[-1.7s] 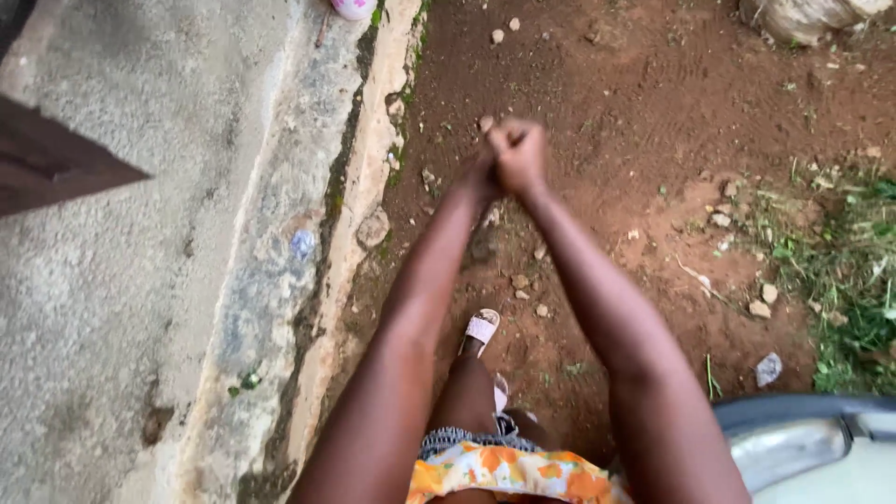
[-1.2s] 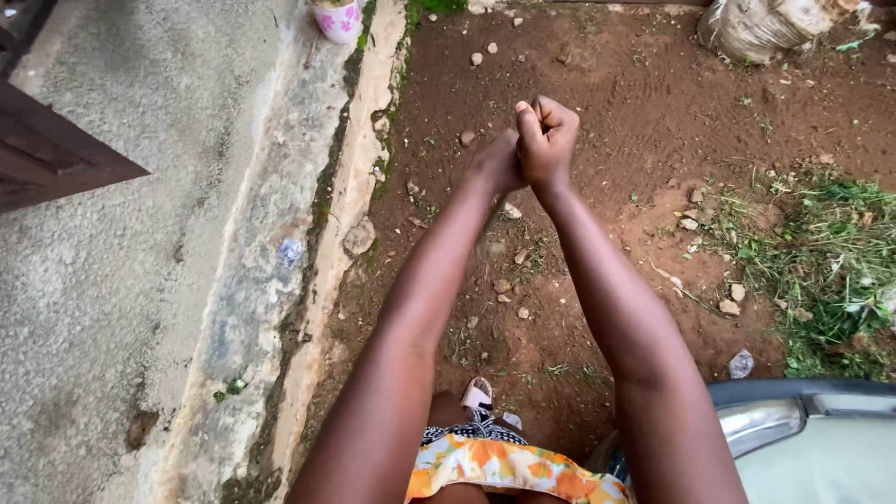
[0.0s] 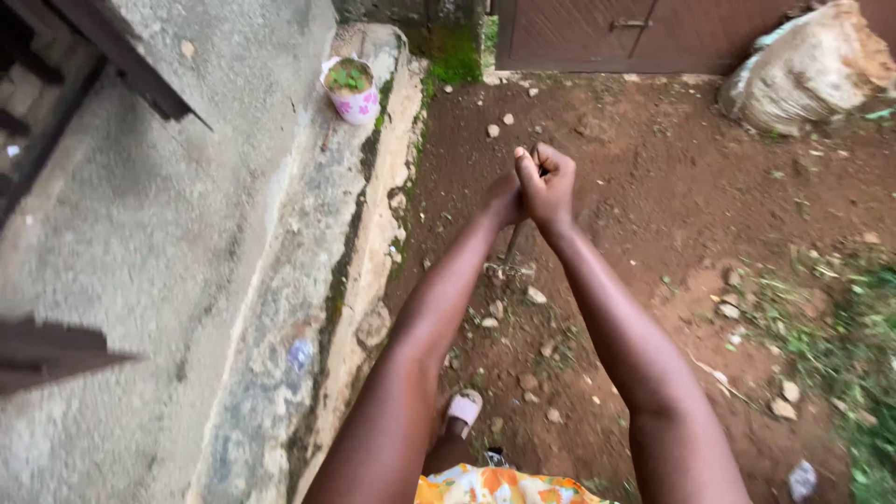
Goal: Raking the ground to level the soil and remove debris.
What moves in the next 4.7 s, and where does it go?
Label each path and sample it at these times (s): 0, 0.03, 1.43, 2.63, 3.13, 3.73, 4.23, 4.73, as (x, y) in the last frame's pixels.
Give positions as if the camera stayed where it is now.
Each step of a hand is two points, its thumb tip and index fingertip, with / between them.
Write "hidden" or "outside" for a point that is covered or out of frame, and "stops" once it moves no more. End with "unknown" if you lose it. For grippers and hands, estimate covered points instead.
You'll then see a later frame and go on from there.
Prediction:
long-handled metal rake: (514, 238) (511, 234) (459, 167) (456, 212) (469, 221) (478, 288) (487, 285) (486, 245)
left hand: (547, 189)/(540, 180) (543, 186)/(537, 177) (477, 168)/(474, 174) (472, 228)/(471, 222) (479, 228)/(473, 234) (496, 251)/(491, 257) (516, 250)/(518, 239) (511, 262)/(516, 254)
right hand: (520, 151)/(540, 178) (517, 147)/(536, 174) (461, 149)/(469, 166) (443, 199)/(452, 213) (455, 212)/(465, 228) (465, 230)/(480, 252) (506, 207)/(513, 233) (502, 233)/(514, 240)

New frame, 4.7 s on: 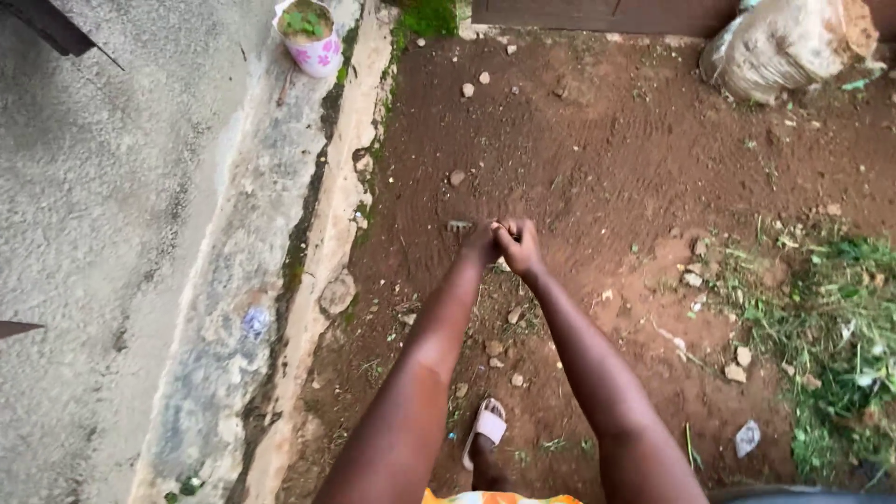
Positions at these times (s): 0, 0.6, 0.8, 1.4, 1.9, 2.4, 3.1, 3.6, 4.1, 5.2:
long-handled metal rake: (476, 227) (496, 220) (493, 261) (493, 255) (483, 286) (519, 282) (563, 301) (571, 295) (518, 300) (522, 329)
left hand: (499, 244)/(505, 235) (518, 234)/(518, 228) (518, 238)/(515, 237) (500, 246)/(499, 251) (508, 243)/(511, 246) (552, 243)/(554, 235) (587, 264)/(589, 261) (624, 264)/(620, 253) (580, 270)/(584, 253) (596, 285)/(589, 300)
right hand: (496, 220)/(507, 227) (490, 210)/(499, 213) (496, 214)/(499, 220) (479, 244)/(492, 260) (488, 205)/(498, 232) (533, 224)/(547, 252) (586, 225)/(589, 250) (606, 225)/(612, 255) (557, 228)/(567, 250) (569, 266)/(572, 276)

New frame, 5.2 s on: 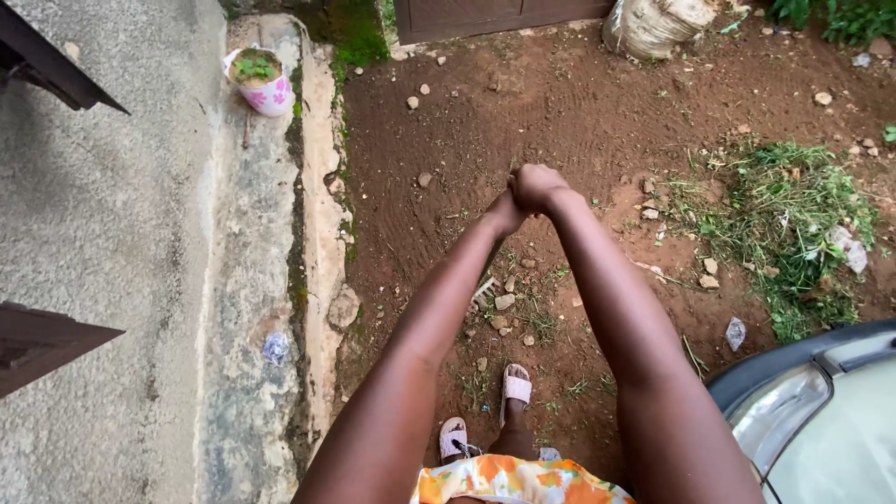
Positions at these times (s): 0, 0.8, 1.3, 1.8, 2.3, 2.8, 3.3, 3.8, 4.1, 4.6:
left hand: (537, 195)/(538, 210) (530, 201)/(533, 208) (520, 196)/(524, 206) (515, 196)/(524, 208) (518, 202)/(526, 213) (532, 200)/(540, 209) (545, 204)/(549, 213) (540, 202)/(543, 212) (540, 202)/(541, 208) (530, 199)/(537, 206)

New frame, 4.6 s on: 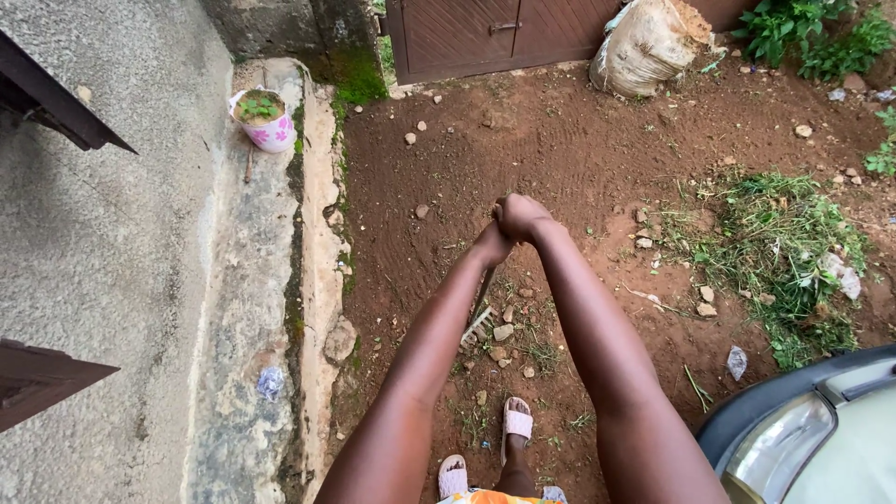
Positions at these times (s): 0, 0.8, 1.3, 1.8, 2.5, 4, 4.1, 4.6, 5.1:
long-handled metal rake: (486, 283) (490, 287) (486, 295) (508, 257) (519, 285) (573, 295) (574, 297) (559, 337) (524, 305)
left hand: (513, 228)/(521, 235) (513, 239)/(519, 236) (510, 257)/(506, 224) (522, 220)/(520, 232) (524, 253)/(526, 233) (598, 263)/(593, 250) (597, 263)/(592, 250) (573, 290)/(571, 278) (543, 270)/(539, 272)
right hand: (497, 212)/(501, 223) (502, 220)/(503, 220) (499, 208)/(486, 229) (513, 182)/(522, 207) (505, 214)/(512, 232) (586, 218)/(596, 241) (584, 220)/(595, 242) (557, 236)/(567, 262) (527, 239)/(539, 261)

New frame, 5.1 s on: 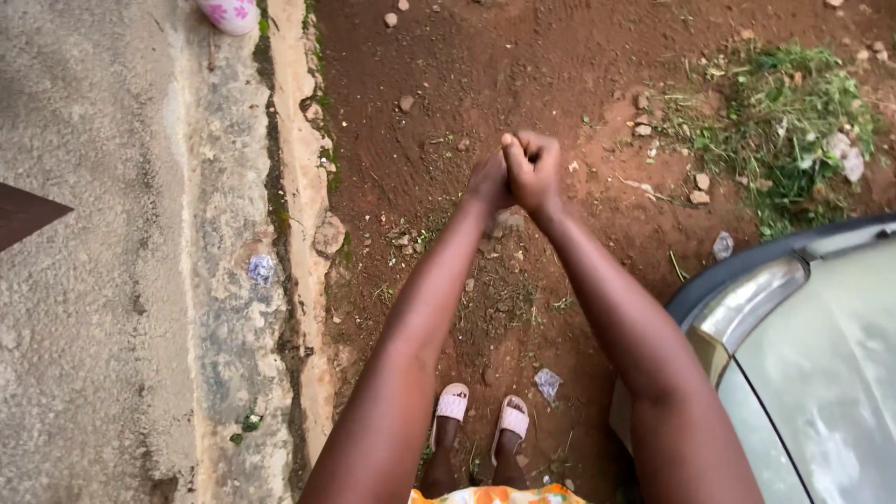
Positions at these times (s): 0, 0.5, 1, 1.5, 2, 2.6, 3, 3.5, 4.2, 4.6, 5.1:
long-handled metal rake: (504, 214) (472, 222) (472, 232) (459, 208) (437, 200) (425, 213) (409, 188) (394, 257) (353, 207) (367, 261) (384, 218)
left hand: (529, 172)/(524, 174) (488, 195)/(485, 188) (488, 177)/(485, 173) (483, 161)/(479, 149) (445, 194)/(446, 201) (437, 168)/(433, 162) (424, 186)/(425, 192) (419, 176)/(413, 169) (388, 201)/(386, 206) (382, 201)/(381, 194) (397, 204)/(398, 211)
right hand: (509, 138)/(521, 165) (460, 171)/(471, 187) (455, 144)/(471, 150) (436, 110)/(458, 139) (421, 187)/(434, 189) (394, 122)/(414, 151) (386, 170)/(403, 190) (369, 137)/(385, 164) (356, 199)/(369, 194) (328, 188)/(345, 195) (359, 202)/(376, 223)

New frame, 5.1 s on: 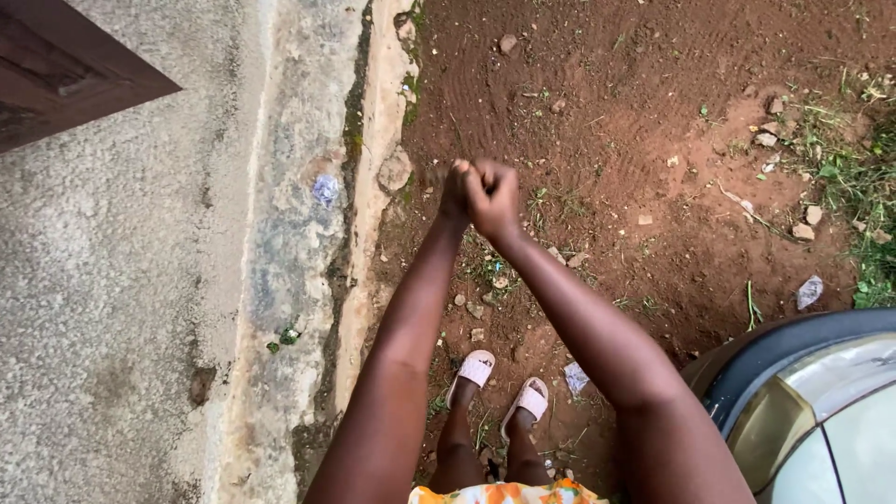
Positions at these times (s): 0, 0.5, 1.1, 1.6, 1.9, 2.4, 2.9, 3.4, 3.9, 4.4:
long-handled metal rake: (483, 186) (469, 241) (558, 154) (571, 104) (575, 69) (568, 110) (568, 217) (587, 151) (589, 111) (632, 231)
left hand: (497, 170)/(495, 178) (489, 162)/(492, 164) (590, 138)/(579, 117) (631, 112)/(624, 111) (609, 94)/(606, 98) (608, 113)/(610, 120) (646, 166)/(653, 159) (649, 151)/(646, 151) (616, 151)/(612, 154) (681, 199)/(679, 193)
right hand: (469, 166)/(480, 195) (437, 152)/(458, 151) (557, 114)/(573, 152) (619, 96)/(630, 121) (588, 80)/(597, 99) (583, 90)/(590, 107) (608, 116)/(613, 132) (650, 107)/(660, 142) (598, 126)/(610, 149) (665, 154)/(681, 168)

